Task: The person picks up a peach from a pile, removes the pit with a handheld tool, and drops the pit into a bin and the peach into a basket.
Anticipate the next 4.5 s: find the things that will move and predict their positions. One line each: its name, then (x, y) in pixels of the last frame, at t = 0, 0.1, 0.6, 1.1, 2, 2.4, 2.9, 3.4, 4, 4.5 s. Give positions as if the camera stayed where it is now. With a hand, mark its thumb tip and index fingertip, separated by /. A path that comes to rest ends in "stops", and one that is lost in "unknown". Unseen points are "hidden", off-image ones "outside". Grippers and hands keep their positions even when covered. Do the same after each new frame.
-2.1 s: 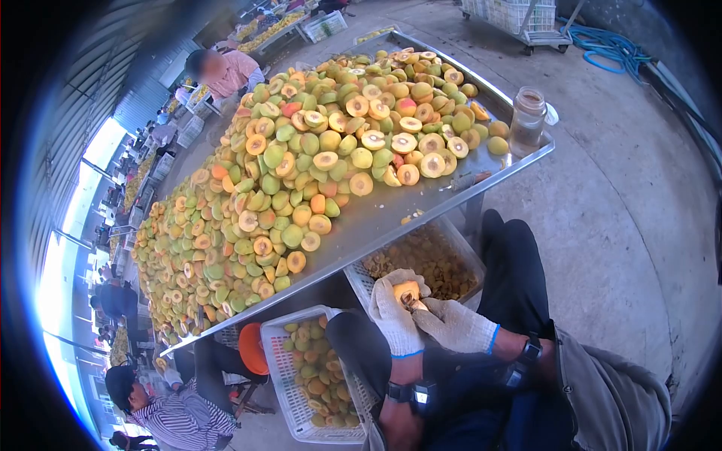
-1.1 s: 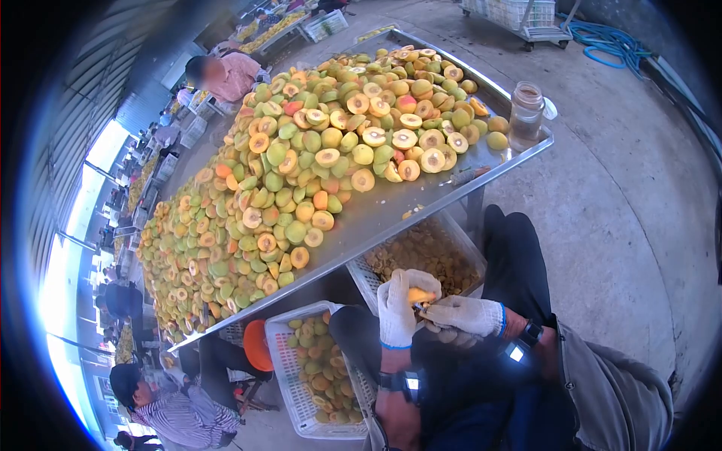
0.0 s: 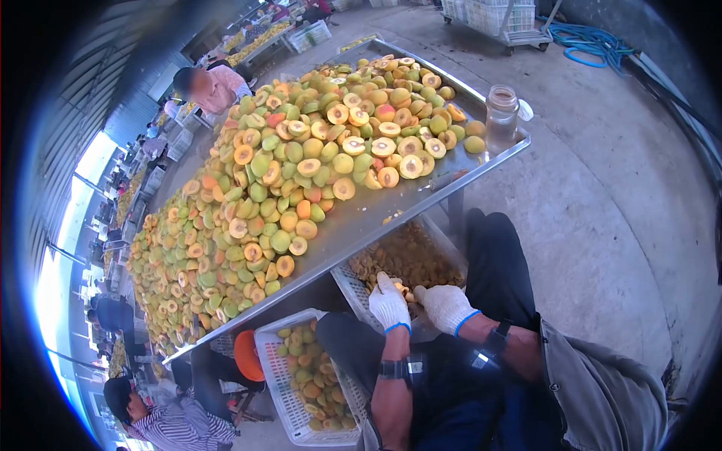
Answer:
metal pitting tool: (414, 295) (414, 295) (413, 286) (408, 282) (422, 285) (421, 264) (415, 270) (403, 282) (404, 285) (401, 288)
orange peach half: (398, 289) (396, 289) (300, 387) hidden hidden hidden hidden hidden hidden hidden
green peach half: (281, 240) (281, 240) (281, 240) (281, 240) (281, 240) (281, 240) (282, 240) (380, 271) (387, 282) (387, 281)
left hand: (377, 272)/(398, 280) (369, 275)/(392, 279) (312, 387)/(291, 379) (291, 407)/(293, 408) (379, 275)/(373, 267) (289, 242)/(287, 250) (306, 237)/(295, 240) (374, 271)/(378, 261) (365, 270)/(386, 264) (353, 272)/(383, 266)
right hand: (421, 303)/(426, 299) (416, 300)/(424, 298) (415, 293)/(422, 303) (409, 295)/(417, 295) (424, 293)/(432, 289) (422, 275)/(421, 276) (418, 278)/(420, 279) (407, 289)/(411, 295) (409, 294)/(413, 295) (403, 297)/(403, 293)

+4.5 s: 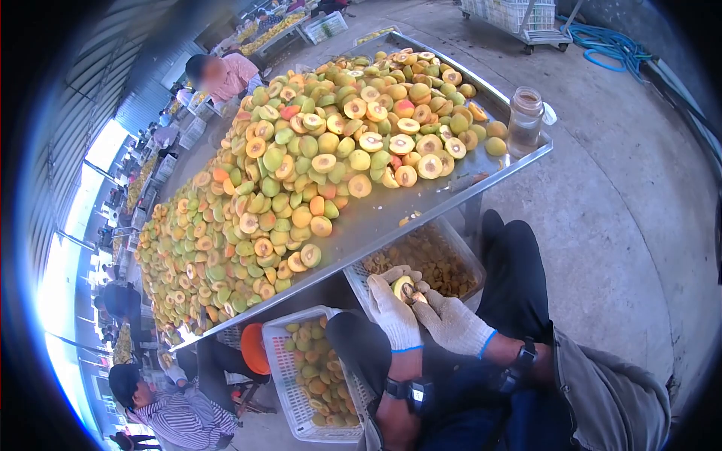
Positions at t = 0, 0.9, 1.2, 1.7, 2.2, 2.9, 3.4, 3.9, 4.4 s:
metal pitting tool: (416, 295) (414, 314) (417, 314) (424, 280) (424, 280) (422, 286) (410, 293) (420, 289) (419, 294)
green peach half: (403, 289) (401, 307) (406, 305) (344, 309) hidden hidden hidden hidden hidden
green peach half: (310, 255) (310, 255) (310, 255) (310, 255) (310, 255) (318, 244) (377, 276) (406, 282) (405, 287)
left hand: (368, 278)/(399, 273) (379, 281)/(413, 300) (386, 276)/(418, 302) (318, 301)/(339, 297) (287, 284)/(284, 286) (318, 241)/(309, 242) (376, 279)/(375, 256) (384, 270)/(399, 260) (380, 278)/(398, 267)
right hand: (419, 306)/(418, 300) (413, 319)/(422, 338) (420, 317)/(436, 338) (426, 280)/(432, 305) (427, 281)/(434, 301) (424, 287)/(434, 305) (413, 301)/(414, 312) (423, 299)/(423, 299) (421, 303)/(423, 293)

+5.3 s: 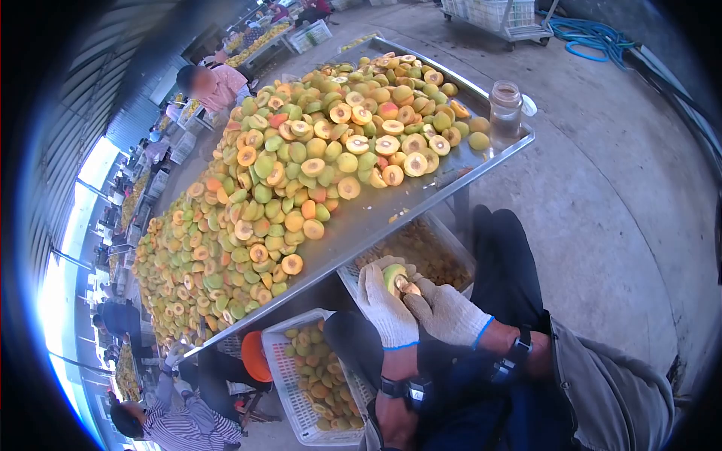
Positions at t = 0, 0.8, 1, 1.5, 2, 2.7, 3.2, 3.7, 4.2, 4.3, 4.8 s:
metal pitting tool: (410, 289) (412, 284) (414, 285) (413, 293) (414, 306) (413, 302) (409, 288) (412, 280) (403, 284) (403, 282) (417, 273)
green peach half: (395, 280) (396, 278) (401, 277) (403, 281) (414, 294) (409, 289) (371, 293) (320, 421) hidden hidden hidden
left hand: (371, 268)/(390, 261) (367, 272)/(388, 258) (371, 271)/(393, 257) (372, 266)/(407, 260) (406, 272)/(428, 286) (389, 264)/(418, 277) (347, 281)/(367, 272) (317, 417)/(309, 417) (290, 398)/(289, 396) (280, 359)/(279, 354) (319, 228)/(306, 236)
right hand: (410, 296)/(410, 287) (413, 293)/(417, 292) (413, 295)/(413, 294) (413, 295)/(419, 321) (416, 309)/(429, 330) (417, 303)/(435, 323) (417, 296)/(426, 314) (414, 287)/(427, 294) (405, 292)/(413, 300) (404, 291)/(411, 299) (417, 278)/(426, 292)

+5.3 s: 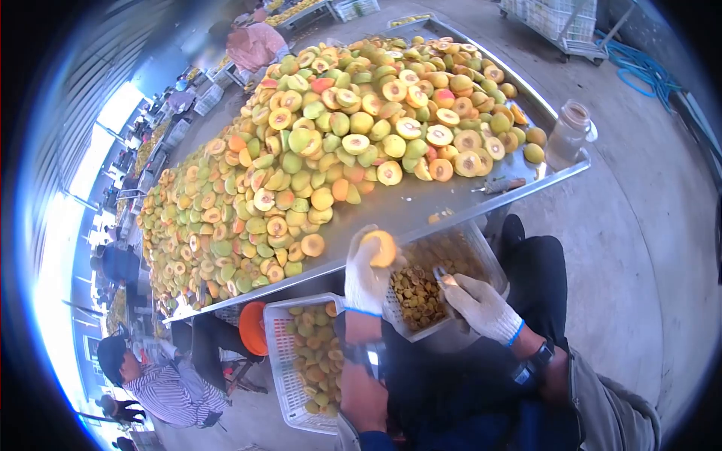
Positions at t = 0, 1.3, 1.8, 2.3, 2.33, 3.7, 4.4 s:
metal pitting tool: (446, 278) (440, 300) (444, 311) (456, 316) (460, 315) (444, 290) (440, 309)
yellow-orange peach half: (379, 248) (432, 287) (441, 297) (436, 291) (433, 288) hidden hidden
yellow-orange peach half: (312, 245) (312, 245) (312, 245) (312, 245) (312, 245) (321, 235) (418, 295)
left hand: (371, 240)/(376, 231) (398, 266)/(429, 265) (401, 269)/(444, 285) (393, 272)/(435, 274) (388, 273)/(430, 270) (320, 228)/(310, 230) (383, 293)/(410, 273)
right hand: (449, 286)/(446, 301) (440, 314)/(444, 308) (444, 317)/(447, 337) (466, 314)/(473, 341) (467, 311)/(474, 339) (446, 294)/(448, 313) (445, 323)/(450, 318)

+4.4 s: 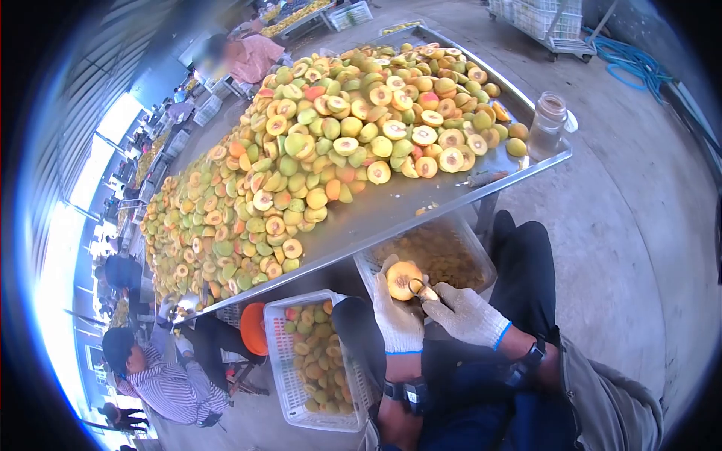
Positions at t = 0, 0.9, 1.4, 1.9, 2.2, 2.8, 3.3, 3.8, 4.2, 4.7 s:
metal pitting tool: (424, 291) (428, 295) (430, 303) (434, 303) (436, 305) (439, 298) (442, 266) (445, 262) (452, 259) (418, 273)
yellow-orange peach half: (404, 280) (418, 289) (419, 290) (425, 287) (426, 292) (425, 280) (300, 318) hidden hidden hidden
yellow peach half: (316, 198) (316, 198) (316, 198) (316, 198) (316, 198) (316, 198) (316, 198) (316, 198) (319, 194) (369, 248)
left hand: (370, 277)/(396, 259) (399, 277)/(415, 272) (379, 274)/(420, 277) (388, 265)/(429, 276) (384, 272)/(429, 281) (391, 260)/(426, 270) (295, 308)/(290, 305) (290, 256)/(278, 250) (327, 205)/(319, 187) (353, 258)/(359, 231)
right hand: (428, 304)/(434, 301) (430, 304)/(439, 298) (431, 310)/(435, 304) (434, 313)/(434, 314) (435, 315)/(434, 327) (446, 300)/(460, 322) (446, 268)/(451, 292) (445, 264)/(449, 286) (451, 264)/(452, 284) (422, 280)/(427, 297)

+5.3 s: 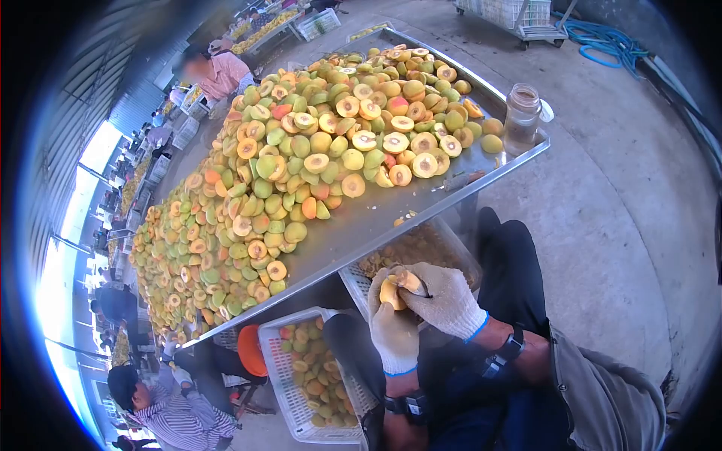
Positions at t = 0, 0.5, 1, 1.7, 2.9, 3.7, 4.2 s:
metal pitting tool: (406, 282) (409, 296) (406, 305) (412, 309) (422, 281) (425, 278) (405, 286)
yellow peach half: (391, 291) (392, 293) (394, 301) (399, 302) (314, 316) hidden hidden
deep orange peach half: (309, 207) (309, 207) (309, 207) (309, 207) (309, 207) (314, 205) (361, 265)
left hand: (384, 303)/(384, 271) (365, 296)/(381, 272) (378, 293)/(390, 282) (367, 289)/(399, 284) (296, 308)/(308, 303) (321, 200)/(309, 202) (343, 267)/(356, 251)
right hand: (403, 292)/(403, 275) (410, 307)/(414, 305) (404, 312)/(414, 305) (409, 320)/(414, 316) (423, 288)/(431, 314) (425, 284)/(431, 301) (406, 297)/(411, 302)

